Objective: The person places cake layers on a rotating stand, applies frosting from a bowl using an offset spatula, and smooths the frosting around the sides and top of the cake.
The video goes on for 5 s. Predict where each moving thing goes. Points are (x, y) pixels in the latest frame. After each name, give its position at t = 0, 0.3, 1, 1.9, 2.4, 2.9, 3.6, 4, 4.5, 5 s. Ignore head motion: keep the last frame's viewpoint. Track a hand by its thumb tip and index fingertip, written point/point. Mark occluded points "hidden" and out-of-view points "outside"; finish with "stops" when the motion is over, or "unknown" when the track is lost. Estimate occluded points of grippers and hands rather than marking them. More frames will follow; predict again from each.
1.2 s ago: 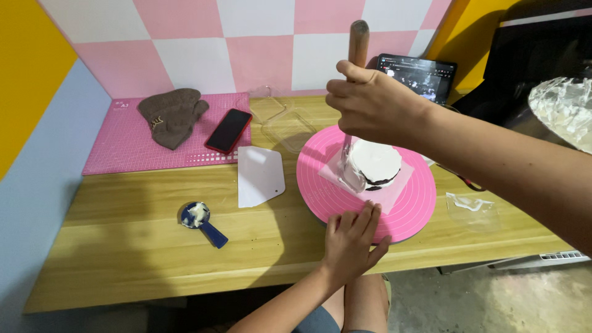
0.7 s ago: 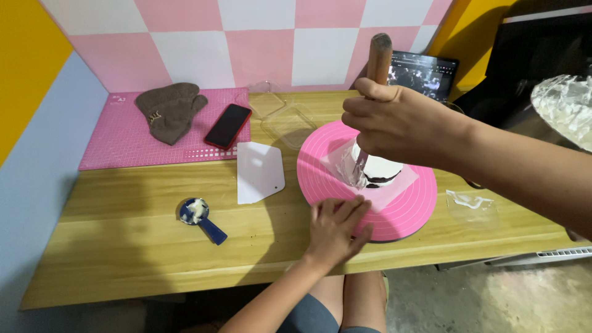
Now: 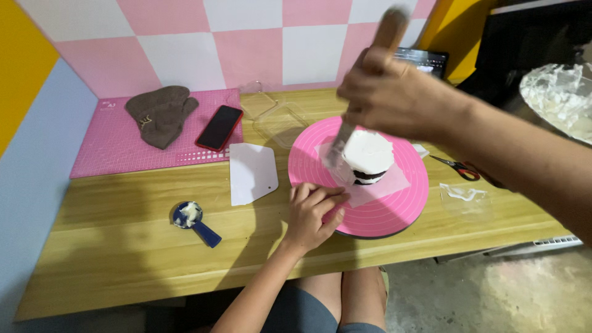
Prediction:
wooden-handled offset spatula: (363, 91) (496, 58) outside outside (448, 94) (402, 86) (339, 95) (371, 80) (350, 103) (347, 102)
pink cake turntable: (358, 177) (359, 176) (365, 171) (365, 171) (357, 170) (349, 170) stops
left hand: (343, 210)/(345, 197) (393, 228)/(398, 217) (522, 170)/(510, 135) (452, 216)/(460, 189) (379, 224)/(382, 212) (309, 186)/(312, 182) (325, 202)/(323, 185) (321, 201)/(321, 186) (321, 204)/(322, 190) (330, 212)/(330, 194)
right hand: (361, 115)/(359, 113) (531, 53)/(530, 45) outside outside (492, 89)/(479, 82) (401, 114)/(375, 107) (355, 116)/(358, 116) (377, 113)/(355, 115) (362, 126)/(368, 124) (356, 127)/(359, 128)

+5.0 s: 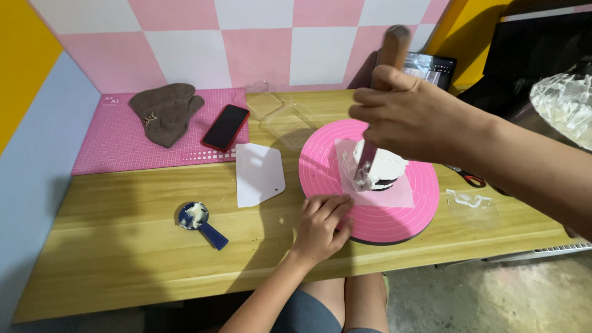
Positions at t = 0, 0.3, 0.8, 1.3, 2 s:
wooden-handled offset spatula: (378, 111) (371, 102) (382, 115) (380, 119) (539, 46)
left hand: (351, 220)/(350, 201) (363, 230)/(364, 208) (334, 204)/(339, 194) (327, 202)/(333, 192) (364, 209)/(371, 200)
right hand: (388, 137)/(390, 138) (380, 125)/(388, 121) (393, 139)/(402, 140) (390, 146)/(391, 147) outside/(574, 47)

